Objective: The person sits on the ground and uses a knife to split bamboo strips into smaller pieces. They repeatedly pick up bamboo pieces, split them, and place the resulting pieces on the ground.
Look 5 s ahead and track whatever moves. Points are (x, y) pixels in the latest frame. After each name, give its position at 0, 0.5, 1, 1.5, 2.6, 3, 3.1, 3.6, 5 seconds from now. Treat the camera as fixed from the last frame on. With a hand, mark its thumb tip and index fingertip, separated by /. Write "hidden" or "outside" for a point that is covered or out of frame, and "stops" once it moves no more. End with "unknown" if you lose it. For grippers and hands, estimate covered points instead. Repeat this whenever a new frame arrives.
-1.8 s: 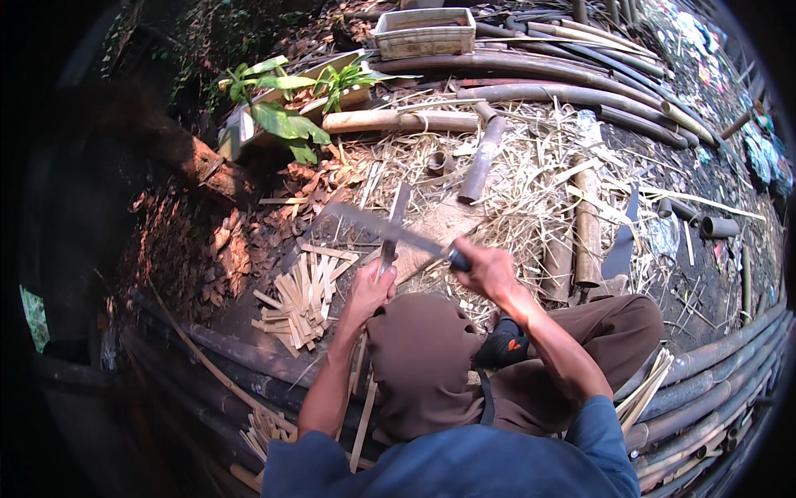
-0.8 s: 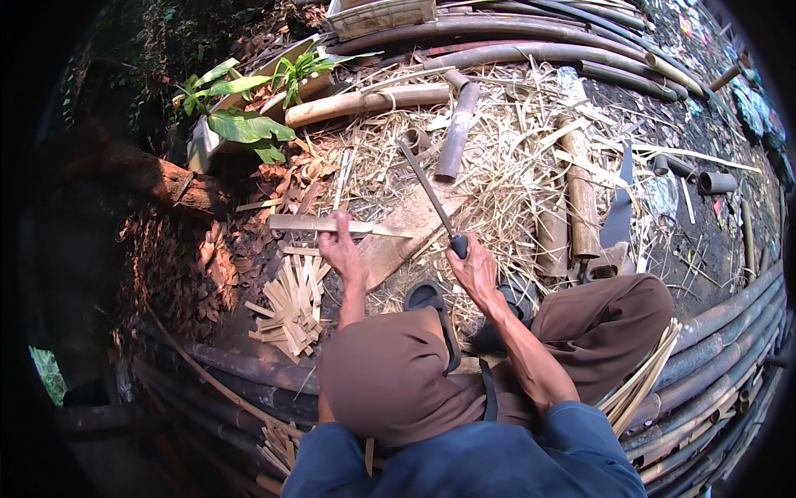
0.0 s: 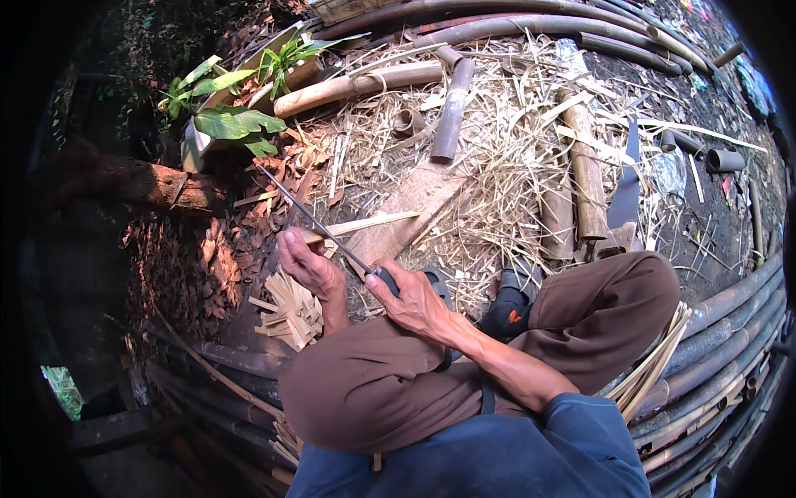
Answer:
large knife with dark handle: (330, 234) (341, 243) (390, 222) (392, 227) (346, 234) (340, 238) (393, 237) (357, 241) (445, 236)
bamboo strip with dark skin: (352, 227) (350, 224) (358, 227) (353, 226) (353, 227) (354, 228) (357, 226) (351, 229) (299, 201)
left hand: (289, 232)/(305, 241) (276, 240)/(302, 238) (296, 238)/(320, 238) (286, 239)/(312, 237) (284, 243)/(295, 251) (284, 242)/(294, 252) (284, 243)/(296, 251) (275, 249)/(286, 258) (316, 206)/(330, 196)
right hand: (370, 281)/(378, 276) (379, 278)/(390, 269) (409, 253)/(417, 257) (405, 255)/(413, 258) (376, 275)/(385, 269) (384, 272)/(394, 267) (400, 256)/(411, 254) (392, 273)/(405, 266) (454, 257)/(455, 274)

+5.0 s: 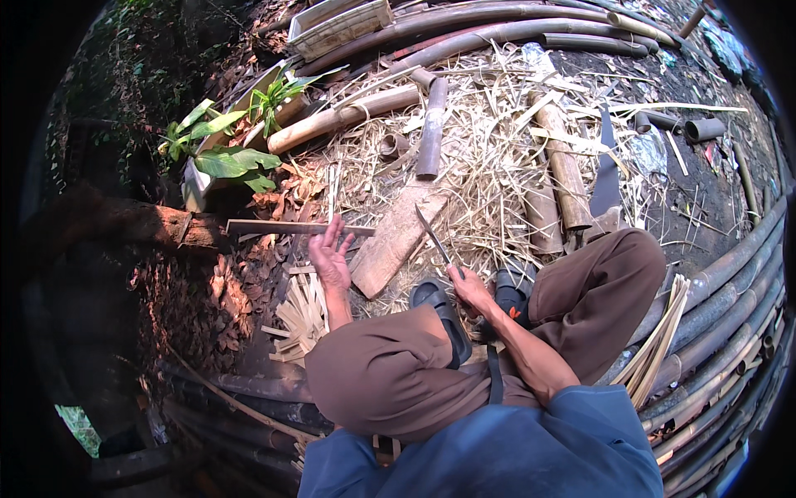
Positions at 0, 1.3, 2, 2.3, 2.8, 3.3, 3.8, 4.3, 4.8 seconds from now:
large knife with dark handle: (439, 247) (418, 254) (439, 252) (435, 249) (427, 261) (399, 252) (402, 252) (440, 249) (435, 251)
bamboo strip with dark skin: (298, 228) (350, 254) (343, 235) (339, 237) (344, 249) (343, 245) (342, 246) (342, 241) (301, 231)
left hand: (315, 231)/(326, 221) (290, 264)/(315, 271) (287, 236)/(298, 230) (282, 235)/(288, 229) (286, 254)/(289, 248) (284, 250)/(286, 246) (283, 253)/(285, 247) (341, 234)/(325, 230) (294, 227)/(306, 211)
right hand: (449, 265)/(454, 282) (432, 276)/(443, 280) (451, 264)/(453, 281) (448, 271)/(455, 280) (436, 276)/(445, 280) (427, 279)/(436, 280) (424, 279)/(431, 281) (449, 270)/(456, 279) (448, 270)/(451, 288)

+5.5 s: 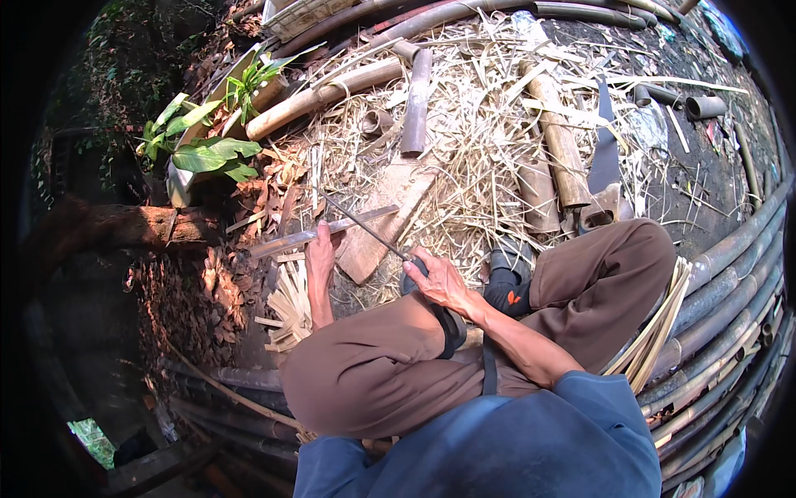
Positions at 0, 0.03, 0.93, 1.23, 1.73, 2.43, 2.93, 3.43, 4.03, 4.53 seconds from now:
large knife with dark handle: (377, 235) (386, 241) (417, 237) (420, 227) (428, 231) (423, 188) (359, 175) (355, 184) (357, 185) (378, 186)
bamboo strip with dark skin: (323, 230) (324, 230) (325, 233) (325, 236) (329, 234) (324, 200) (343, 196) (361, 193) (365, 188) (350, 182)
left hand: (321, 220)/(339, 224) (321, 220)/(338, 223) (321, 227)/(338, 231) (323, 227)/(338, 228) (314, 225)/(316, 207) (324, 187)/(321, 179) (332, 190)/(357, 191) (349, 183)/(375, 190) (350, 182)/(379, 182) (327, 53)/(324, 56)
right hand: (411, 263)/(421, 262) (415, 261)/(424, 260) (425, 259)/(436, 257) (428, 256)/(440, 256) (442, 249)/(450, 260) (453, 228)/(462, 245) (411, 233)/(403, 208) (406, 235)/(395, 214) (403, 246)/(396, 212) (409, 236)/(401, 202)

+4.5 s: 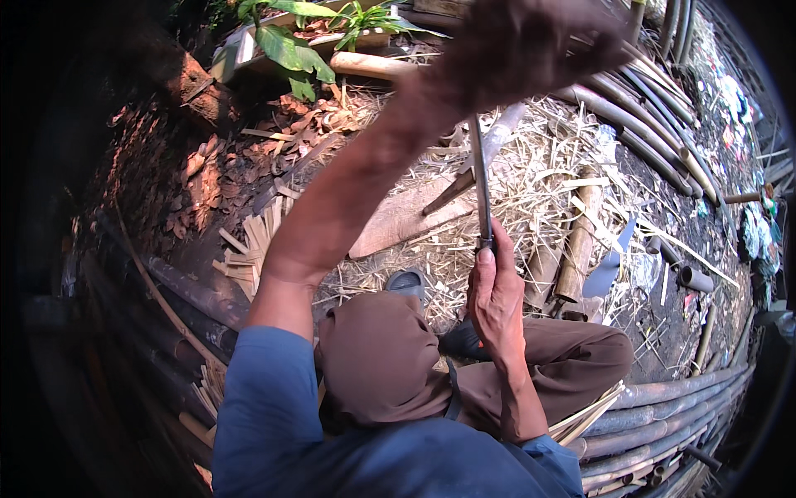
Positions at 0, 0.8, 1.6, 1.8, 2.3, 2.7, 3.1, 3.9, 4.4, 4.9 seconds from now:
large knife with dark handle: (481, 199) (462, 187) (522, 156) (526, 158) (510, 164) (510, 166) (493, 196) (395, 207) (410, 221) (423, 225)
bamboo strip with dark skin: (466, 181) (455, 178) (514, 156) (521, 160) (519, 156) (521, 156) (524, 164) (361, 168) (386, 175) (403, 176)
pale bamboo strip: hidden hidden hidden hidden hidden hidden hidden (376, 169) (400, 177) (413, 175)
left hand: (538, 83)/(523, 78) (479, 107)/(473, 87) (550, 140)/(533, 131) (557, 142)/(541, 132) (548, 132)/(533, 125) (548, 133)/(532, 127) (531, 164)/(532, 146) (360, 134)/(354, 134) (398, 141)/(390, 149) (422, 146)/(411, 157)
right hand: (485, 253)/(487, 222) (470, 232)/(474, 206) (524, 206)/(525, 200) (528, 204)/(532, 196) (514, 211)/(515, 206) (515, 209)/(518, 203) (490, 235)/(492, 237) (398, 256)/(411, 246) (411, 262)/(421, 256) (422, 264)/(429, 257)

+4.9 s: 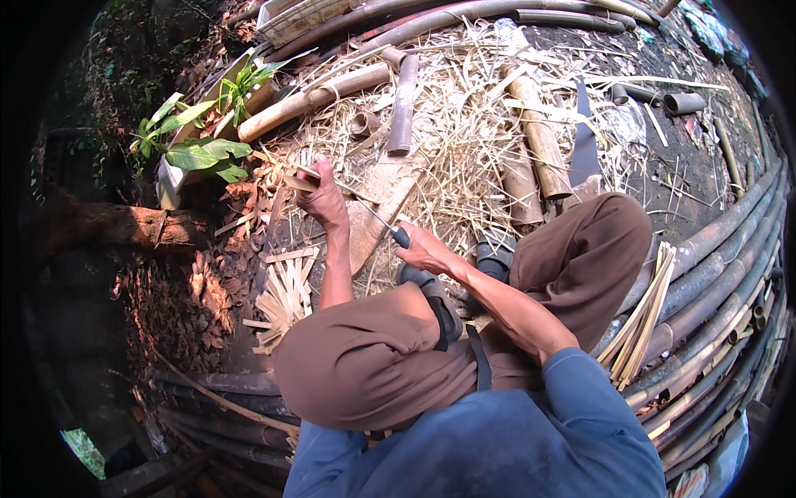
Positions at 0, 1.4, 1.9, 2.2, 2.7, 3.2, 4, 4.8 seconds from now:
large knife with dark handle: (378, 217) (402, 235) (376, 217) (378, 210) (395, 199) (412, 191) (411, 195) (414, 224)
bamboo strip with dark skin: (326, 190) (311, 171) (318, 162) (319, 159) (349, 146) (382, 116) (380, 129) (336, 152)
pale bamboo strip: (333, 184) (311, 166) (323, 163) (327, 163) (341, 150) (370, 128) (364, 142) (335, 162)
left hand: (322, 157)/(323, 171) (275, 157)/(284, 151) (318, 155)/(291, 154) (316, 157)/(293, 151) (349, 153)/(298, 142) (384, 133)/(375, 139) (384, 141)/(373, 140) (349, 146)/(346, 148)
right hand: (398, 250)/(402, 240) (434, 278)/(440, 263) (402, 261)/(412, 252) (401, 255)/(413, 249) (408, 225)/(423, 233) (435, 221)/(441, 218) (432, 224)/(441, 221) (436, 249)/(443, 248)

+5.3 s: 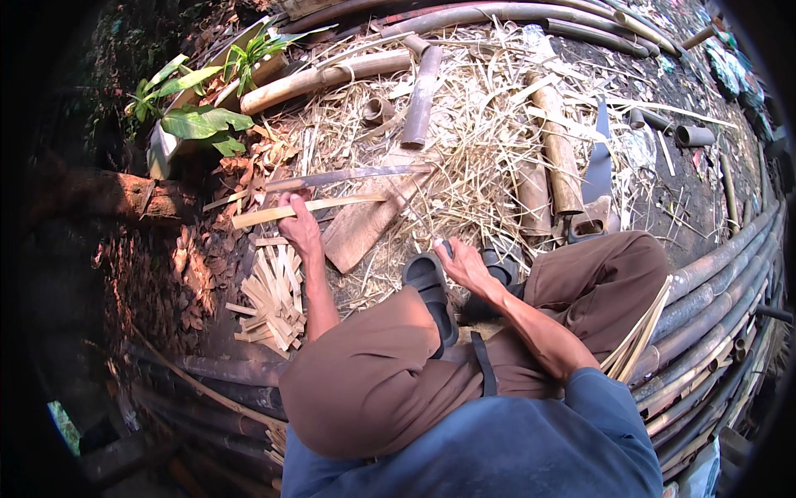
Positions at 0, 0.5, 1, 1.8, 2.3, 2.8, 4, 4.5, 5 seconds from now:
large knife with dark handle: (432, 230) (382, 240) (409, 236) (428, 223) (428, 223) (438, 218) (419, 216) (433, 207) (437, 203)
bamboo strip with dark skin: (348, 176) (327, 187) (327, 187) (327, 187) (327, 187) (307, 223) (353, 240) (346, 237) (346, 248)
pale bamboo strip: (308, 207) (310, 231) (311, 230) (321, 255) (343, 235) (405, 262) stops
left hand: (293, 194)/(293, 192) (297, 219)/(312, 219) (302, 222)/(316, 220) (343, 227)/(353, 224) (321, 251)/(331, 246) (338, 267)/(324, 266) (337, 277)/(345, 279) (331, 270)/(341, 270) (320, 297)/(317, 277)
right hand: (436, 245)/(450, 251) (403, 257)/(417, 260) (425, 251)/(437, 252) (399, 273)/(418, 271) (418, 265)/(420, 268) (464, 241)/(469, 222) (439, 237)/(453, 230) (450, 226)/(464, 220) (447, 199)/(455, 176)

